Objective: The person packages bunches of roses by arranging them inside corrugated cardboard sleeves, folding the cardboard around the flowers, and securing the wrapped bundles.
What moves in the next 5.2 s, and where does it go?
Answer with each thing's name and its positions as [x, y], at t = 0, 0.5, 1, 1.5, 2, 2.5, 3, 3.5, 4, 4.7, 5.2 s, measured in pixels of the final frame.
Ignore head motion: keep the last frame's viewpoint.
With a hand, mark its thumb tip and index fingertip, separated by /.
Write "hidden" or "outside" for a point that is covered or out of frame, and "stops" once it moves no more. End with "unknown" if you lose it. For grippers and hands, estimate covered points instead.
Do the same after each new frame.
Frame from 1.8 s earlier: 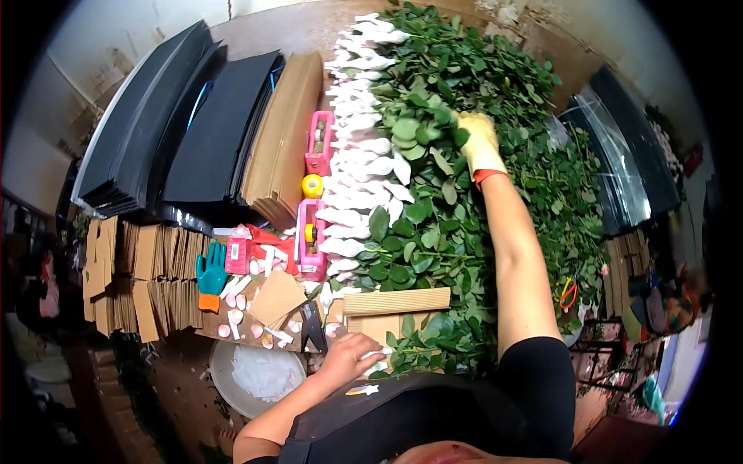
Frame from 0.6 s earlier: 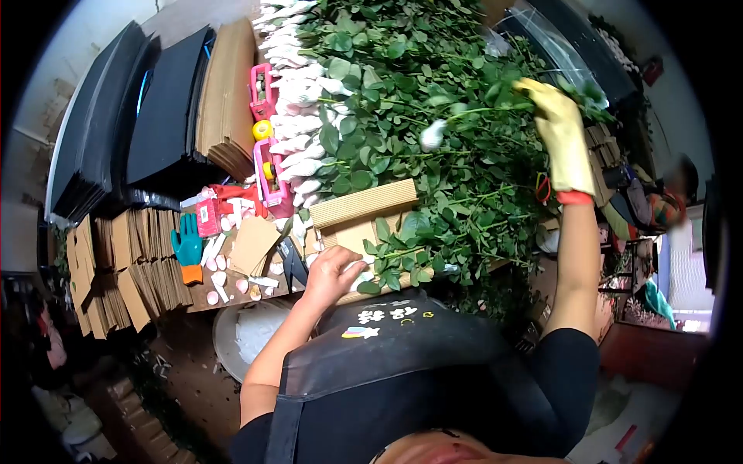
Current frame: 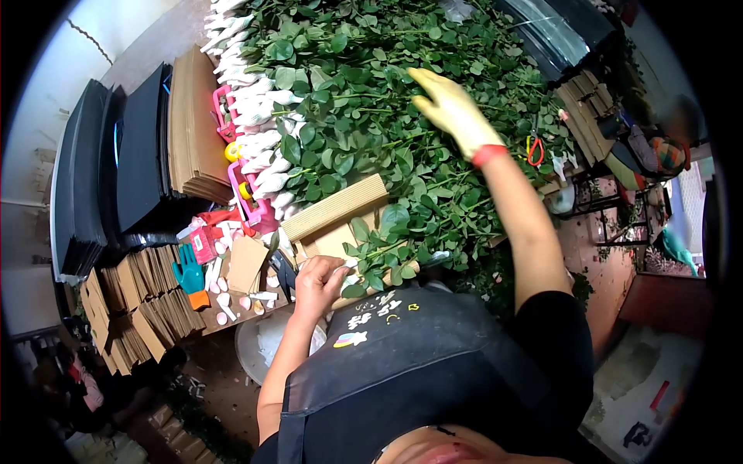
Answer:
pale pink rose: hidden [381, 200] [396, 227] [363, 239] stops
pale pink rose: hidden hidden hidden [349, 100] [395, 217] [361, 217] stops
pale pink rose: hidden hidden hidden hidden hidden [379, 134] [388, 115] [399, 189] [341, 237] [325, 236] [327, 232]
bunch of white mesh bud sleeves: hidden hidden hidden hidden hidden hidden hidden [310, 221] [327, 243] [321, 238] [325, 234]
left hand: [346, 271]/[339, 266] [346, 273]/[334, 254] [345, 272]/[328, 239] [336, 260]/[330, 243] [336, 258]/[321, 235] [336, 257]/[322, 232] [336, 257]/[320, 233] [337, 255]/[316, 233] [337, 254]/[313, 234] [309, 246]/[312, 258] [319, 248]/[318, 248]
right hand: [418, 95]/[413, 71] [452, 156]/[414, 156] [446, 208]/[425, 182] [386, 81]/[370, 76] [449, 193]/[437, 193] [416, 136]/[413, 129] [457, 109]/[439, 93] [488, 170]/[469, 162] [347, 249]/[352, 230] [337, 232]/[345, 226] [338, 237]/[345, 225]

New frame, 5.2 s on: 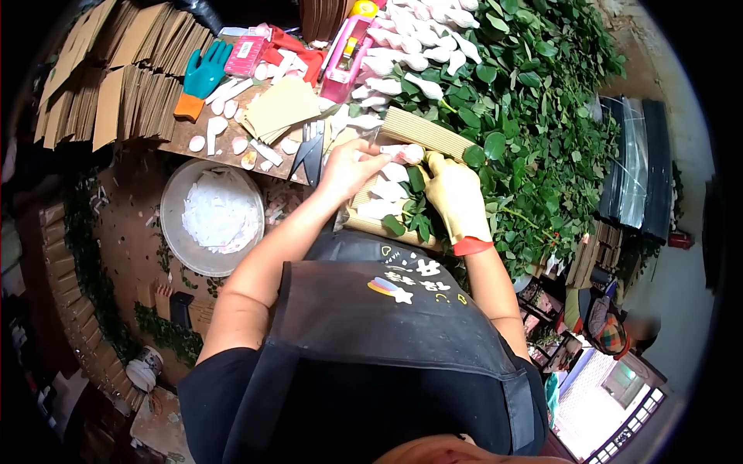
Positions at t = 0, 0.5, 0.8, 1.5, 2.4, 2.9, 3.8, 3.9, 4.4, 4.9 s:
pale pink rose: [397, 173] [397, 173] [397, 173] [397, 173] [411, 157] [396, 170] stops
bunch of white mesh bud sleeves: [403, 152] [401, 152] [392, 151] [333, 140] [364, 139] [351, 145] [327, 156] [313, 196] [347, 223] [347, 236]
left hand: [388, 159]/[380, 156] [389, 154]/[380, 155] [379, 154]/[373, 155] [320, 130]/[314, 131] [343, 141]/[343, 147] [384, 197]/[374, 188] [310, 148]/[305, 157] [325, 180]/[315, 185] [376, 214]/[361, 208] [361, 198]/[357, 200]
right hand: [418, 166]/[431, 163] [418, 166]/[431, 164] [418, 166]/[430, 166] [421, 169]/[431, 161] [415, 181]/[423, 174] [405, 200]/[416, 194] [414, 199]/[425, 201] [421, 201]/[430, 200] [404, 217]/[414, 211] [403, 213]/[405, 207]

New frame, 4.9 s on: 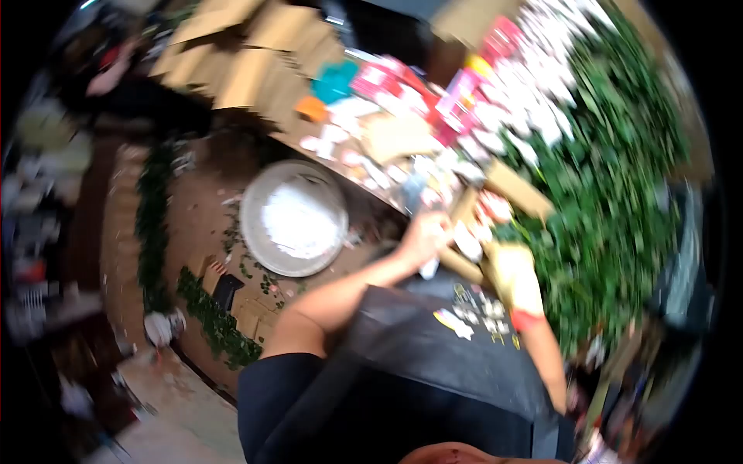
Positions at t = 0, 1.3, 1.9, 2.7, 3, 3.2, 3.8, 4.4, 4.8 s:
pale pink rose: [500, 209] [500, 209] [500, 209] [500, 209] [500, 209] [501, 209] [507, 208] [506, 211] [515, 240]
left hand: [452, 233]/[447, 235] [454, 241]/[474, 203] [468, 260]/[475, 200] [476, 245]/[478, 204] [478, 245]/[483, 212] [486, 233]/[482, 218] [484, 232]/[486, 208] [484, 232]/[489, 204] [484, 232]/[490, 219]
right hand: [483, 258]/[485, 253] [489, 264]/[494, 263] [504, 254]/[509, 249] [496, 238]/[505, 232] [494, 237]/[497, 231] [499, 237]/[503, 223] [501, 226]/[512, 221] [498, 229]/[506, 222] [514, 243]/[512, 238]

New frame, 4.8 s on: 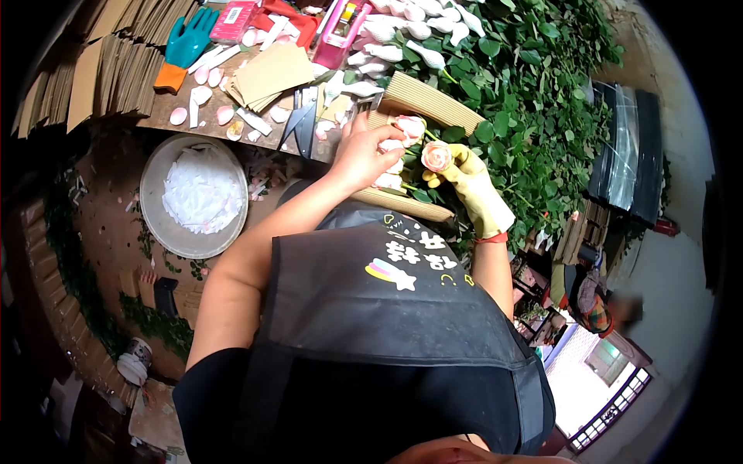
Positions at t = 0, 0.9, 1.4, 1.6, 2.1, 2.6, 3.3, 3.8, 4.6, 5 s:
pale pink rose: [410, 128] [419, 126] [423, 126] [426, 130] [430, 136] [421, 136] [426, 135] [418, 135] [403, 132] [407, 134]
pale pink rose: [438, 157] [442, 177] hidden hidden hidden hidden hidden hidden hidden hidden
pale pink rose: [450, 77] [450, 77] [450, 77] [450, 77] [450, 77] [485, 129] [540, 200] [534, 266] [447, 142] [404, 122]
white mesh bud sleeve: [430, 56] [430, 56] [430, 56] [430, 56] [430, 56] [457, 64] [534, 226] [523, 394] [515, 380] [515, 380]
left hand: [399, 154]/[401, 139] [395, 155]/[395, 139] [394, 153]/[377, 119] [392, 152]/[383, 115] [398, 140]/[390, 123] [391, 141]/[387, 127] [399, 145]/[397, 127] [393, 140]/[388, 123] [398, 143]/[384, 122] [397, 146]/[381, 125]
right hand: [437, 161]/[433, 155] [442, 186]/[433, 168] [435, 142]/[441, 138] [426, 138]/[427, 133] [419, 150]/[424, 149] [522, 169]/[522, 159] [613, 205]/[607, 171] [602, 232]/[595, 194] [477, 171]/[473, 151] [438, 146]/[430, 121]

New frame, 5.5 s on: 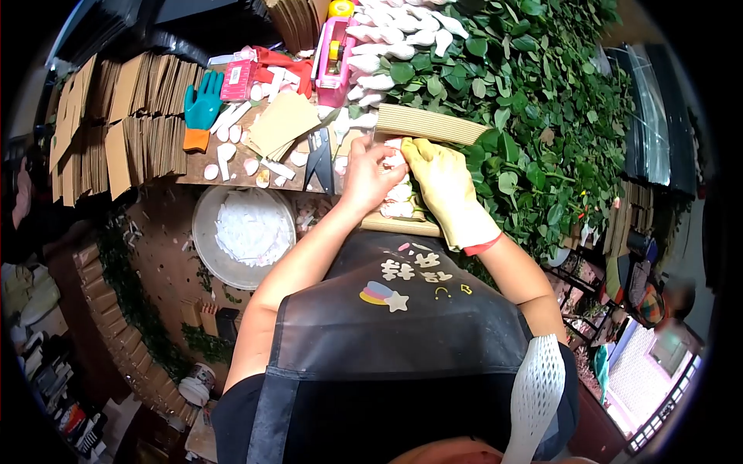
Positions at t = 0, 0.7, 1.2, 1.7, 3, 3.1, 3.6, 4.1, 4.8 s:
black plier stapler: [319, 160] [319, 160] [319, 160] [319, 160] [319, 160] [319, 160] [319, 160] [322, 162] [356, 172]
corrugated cardboard sleeve: [430, 126] [430, 126] [430, 126] [430, 126] [428, 198] [431, 195] [422, 184] [411, 175] [407, 175]
small cardboard sheet: [283, 122] [268, 127] [415, 167] [413, 175] [409, 149] [409, 149] hidden hidden hidden
left hand: [405, 170]/[390, 154] [393, 143]/[387, 149] [405, 169]/[395, 150] [409, 205]/[417, 154] [402, 204]/[421, 187] [404, 203]/[422, 183] [407, 200]/[415, 188] [338, 186]/[309, 162] [336, 202]/[345, 173]
right hand: [419, 163]/[409, 140] [285, 136]/[288, 133] [433, 174]/[437, 174] [424, 183]/[430, 190] [432, 174]/[440, 162] [436, 167]/[441, 161] [424, 172]/[420, 165] [427, 188]/[415, 157] [430, 189]/[416, 156]

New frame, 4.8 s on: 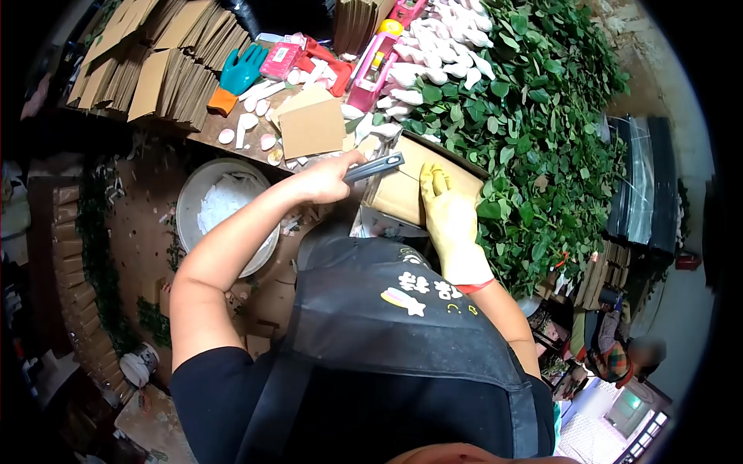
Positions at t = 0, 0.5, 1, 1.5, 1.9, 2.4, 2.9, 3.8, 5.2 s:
black plier stapler: [371, 168] [349, 173] [358, 201] [360, 143] [376, 136] [351, 144] [508, 215] [482, 235] hidden
corrugated cardboard sleeve: [418, 182] [415, 181] [411, 180] [411, 181] [412, 179] [441, 179] [455, 200] [450, 199] [442, 194]
left hand: [348, 190]/[361, 166] [316, 184]/[327, 162] [347, 194]/[346, 189] [349, 127]/[353, 120] [366, 122]/[370, 117] [358, 175]/[338, 141] [431, 225]/[469, 170] [436, 217]/[455, 189] [419, 159]/[423, 145]
right hand: [436, 198]/[430, 166] [438, 196]/[429, 165] [440, 192]/[429, 164] [440, 197]/[428, 166] [441, 198]/[429, 164] [376, 241]/[417, 161] [486, 231]/[502, 210] [474, 260]/[479, 237] [485, 274]/[483, 253]

